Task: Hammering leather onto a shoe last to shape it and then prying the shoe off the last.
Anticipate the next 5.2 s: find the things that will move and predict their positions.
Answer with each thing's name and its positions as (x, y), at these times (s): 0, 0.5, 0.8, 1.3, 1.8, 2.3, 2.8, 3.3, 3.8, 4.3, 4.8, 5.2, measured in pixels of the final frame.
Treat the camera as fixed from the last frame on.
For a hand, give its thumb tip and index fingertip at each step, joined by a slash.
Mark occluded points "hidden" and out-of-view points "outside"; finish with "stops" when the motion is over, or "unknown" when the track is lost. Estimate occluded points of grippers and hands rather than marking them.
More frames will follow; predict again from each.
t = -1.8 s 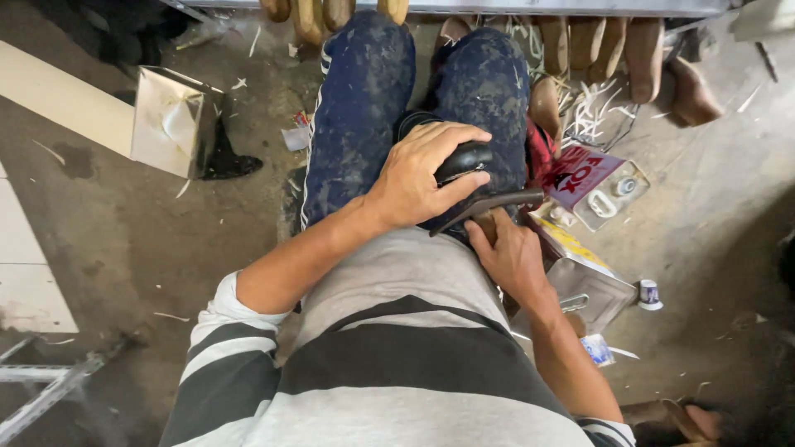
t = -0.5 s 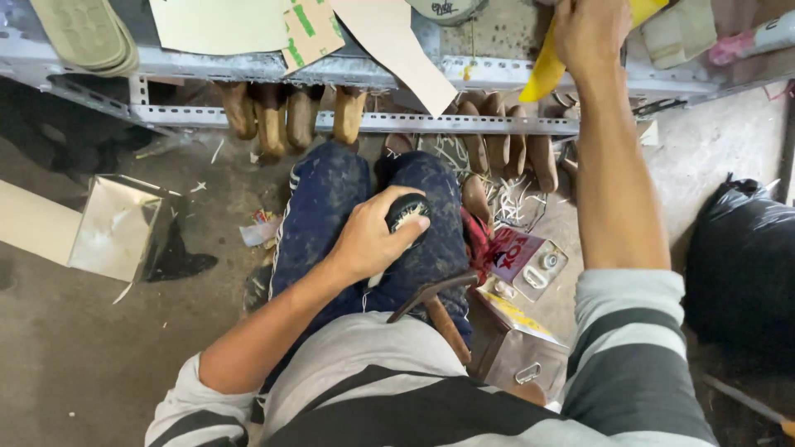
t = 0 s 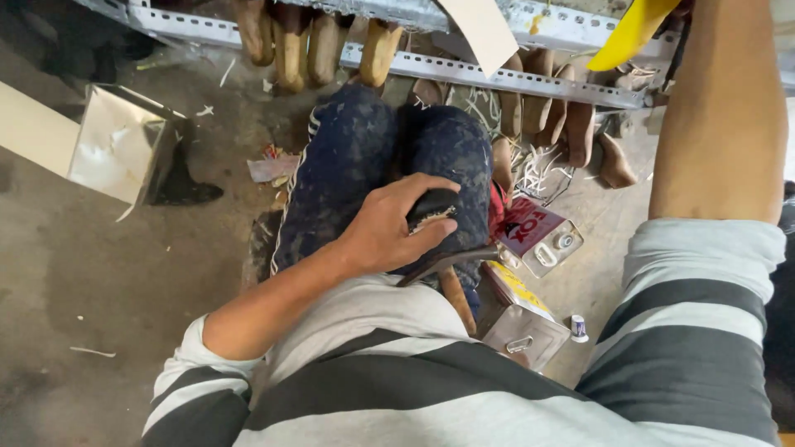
black leather shoe on a last: (425, 214) (409, 223) (395, 210) (392, 212) (406, 229) (407, 234) (405, 229) (404, 227) (405, 225) (406, 215) (408, 215) (413, 217)
cobbler's hammer with wooden handle: (451, 281) (451, 281) (451, 281) (451, 281) (451, 281) (451, 281) (451, 281) (451, 281) (451, 281) (451, 281) (451, 281) (518, 295)
left hand: (452, 217)/(459, 181) (435, 231)/(439, 191) (423, 220)/(424, 181) (417, 221)/(422, 184) (434, 242)/(438, 201) (441, 258)/(448, 223) (442, 253)/(446, 216) (439, 250)/(445, 211) (441, 249)/(446, 209) (438, 233)/(444, 195) (433, 226)/(452, 200) (432, 228)/(447, 194)

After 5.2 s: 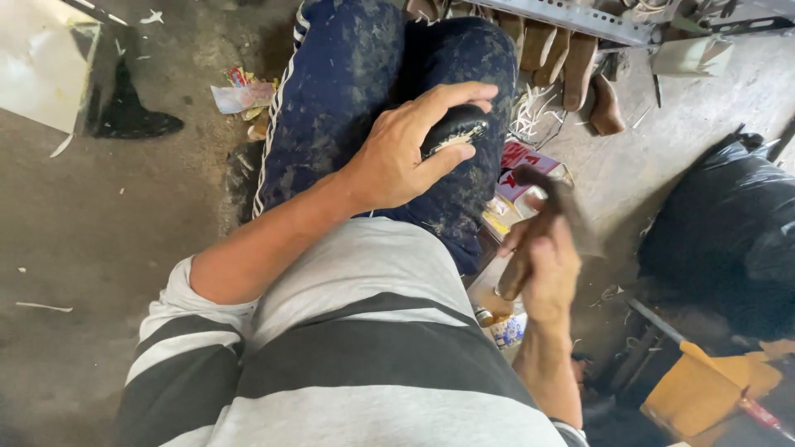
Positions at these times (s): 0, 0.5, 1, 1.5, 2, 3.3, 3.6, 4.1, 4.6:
black leather shoe on a last: (445, 132) (445, 142) (440, 139) (440, 136) (434, 140) (438, 165) (435, 161) (434, 160) (405, 128)
cobbler's hammer with wooden handle: (542, 226) (657, 210) (691, 211) (644, 190) (565, 184) (593, 220) (553, 209) (555, 209) (609, 208)
left hand: (466, 146)/(490, 103) (471, 162)/(492, 123) (468, 157)/(487, 119) (466, 156)/(486, 120) (465, 155)/(484, 117) (482, 196)/(482, 116) (493, 190)/(489, 107) (502, 188)/(502, 104) (495, 165)/(493, 117)
right hand: (529, 233)/(520, 205) (619, 223)/(599, 186) (665, 223)/(643, 187) (618, 203)/(598, 173) (551, 198)/(551, 192) (552, 223)/(559, 202) (540, 215)/(549, 191) (539, 210)/(548, 193) (589, 202)/(573, 205)

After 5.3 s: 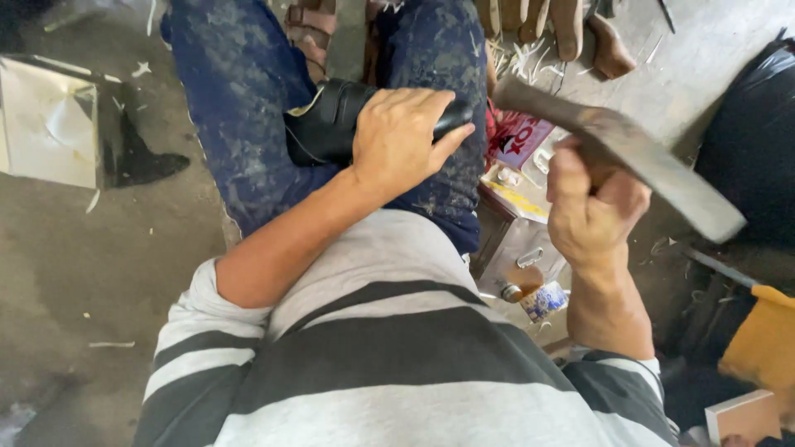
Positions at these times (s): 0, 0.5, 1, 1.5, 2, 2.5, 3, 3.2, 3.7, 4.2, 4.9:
black leather shoe on a last: (373, 124) (373, 122) (370, 120) (389, 107) (388, 114) (391, 109) (394, 106) (387, 116) (387, 114) (388, 104) (377, 106)
cobbler's hammer with wooden handle: (601, 149) (523, 160) (556, 158) (618, 131) (514, 117) (596, 133) (524, 104) (498, 119) (533, 128) (601, 127) (586, 151)
left hand: (468, 131)/(453, 100) (459, 135)/(448, 113) (468, 124)/(448, 104) (452, 123)/(453, 85) (441, 116)/(448, 84) (443, 115)/(453, 80) (446, 112)/(455, 76) (444, 112)/(451, 84) (443, 113)/(453, 78) (439, 108)/(452, 74) (453, 135)/(468, 90)
right hand: (488, 154)/(518, 145) (498, 164)/(506, 145) (528, 158)/(537, 144) (587, 133)/(589, 128) (527, 133)/(511, 161) (536, 125)/(517, 140) (504, 116)/(503, 135) (490, 125)/(491, 124) (520, 125)/(517, 144) (535, 120)/(515, 164) (562, 151)/(556, 145)

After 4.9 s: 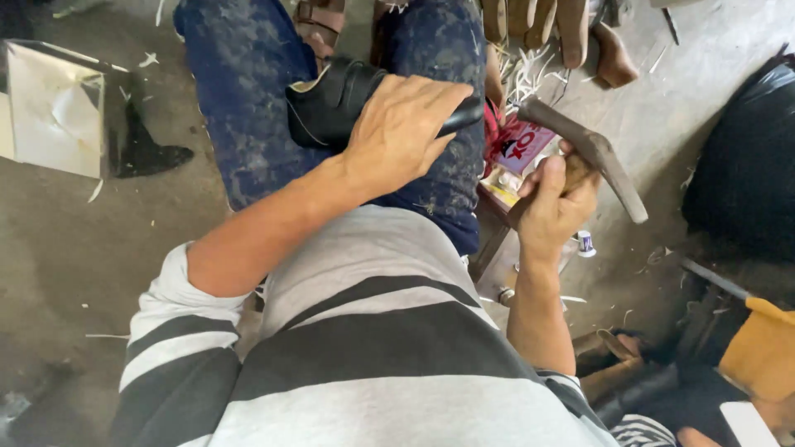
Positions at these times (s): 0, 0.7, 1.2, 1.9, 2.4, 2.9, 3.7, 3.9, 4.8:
black leather shoe on a last: (379, 109) (379, 119) (377, 119) (375, 114) (381, 111) (377, 110) (379, 109) (385, 114) (399, 104)
cobbler's hammer with wooden handle: (581, 159) (536, 163) (532, 151) (556, 138) (575, 125) (570, 123) (570, 118) (566, 112) (577, 117)
left hand: (453, 140)/(468, 97) (470, 140)/(451, 110) (472, 139)/(447, 111) (470, 133)/(445, 109) (468, 134)/(449, 106) (468, 132)/(447, 106) (469, 129)/(448, 104) (470, 126)/(458, 102) (448, 101)/(449, 64)
right hand: (558, 159)/(553, 152) (514, 167)/(526, 154) (512, 152)/(518, 137) (524, 138)/(533, 142) (538, 129)/(551, 167) (532, 132)/(547, 148) (537, 117)/(540, 173) (542, 111)/(537, 162) (525, 108)/(518, 130)

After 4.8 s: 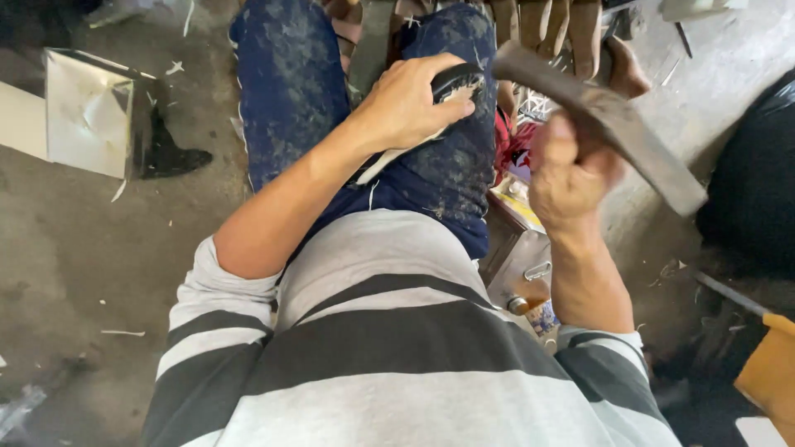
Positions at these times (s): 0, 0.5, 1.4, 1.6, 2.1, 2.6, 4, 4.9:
black leather shoe on a last: (420, 117) (437, 119) (404, 133) (399, 130) (401, 130) (407, 128) (393, 166) (394, 153)
cobbler's hammer with wooden handle: (594, 129) (597, 148) (557, 165) (522, 168) (561, 152) (592, 137) (537, 189) (526, 149)
left hand: (468, 114)/(469, 79) (474, 132)/(485, 90) (487, 155)/(473, 121) (483, 158)/(471, 123) (493, 151)/(470, 124) (494, 147)/(475, 119) (432, 198)/(431, 154) (421, 187)/(422, 142)
right hand: (544, 120)/(536, 141) (566, 142)/(537, 189) (524, 166)/(530, 150) (511, 165)/(532, 169) (541, 151)/(555, 159) (566, 133)/(571, 185) (493, 199)/(500, 185) (504, 155)/(494, 171)

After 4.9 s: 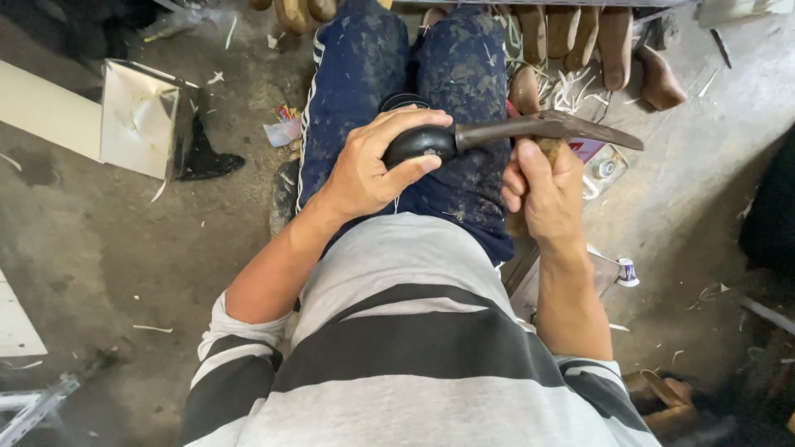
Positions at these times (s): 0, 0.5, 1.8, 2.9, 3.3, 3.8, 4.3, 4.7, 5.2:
black leather shoe on a last: (415, 134) (413, 128) (413, 126) (416, 102) (411, 101) (411, 103) (413, 106) (401, 107) (406, 84)
cobbler's hammer with wooden handle: (550, 137) (604, 153) (585, 143) (526, 94) (564, 43) (503, 152) (540, 96) (529, 76) (492, 212)
left hand: (441, 168)/(443, 124) (501, 140)/(486, 97) (510, 149)/(485, 109) (422, 136)/(390, 85) (421, 136)/(388, 86) (419, 132)/(386, 88) (422, 128)/(381, 92) (420, 135)/(383, 89) (401, 110)/(408, 94)
right hand: (528, 143)/(516, 160) (582, 146)/(577, 172) (556, 149)/(563, 142) (503, 104)/(513, 99) (517, 62)/(521, 85) (483, 153)/(496, 147) (515, 101)/(524, 104) (510, 87)/(517, 105) (475, 215)/(482, 237)

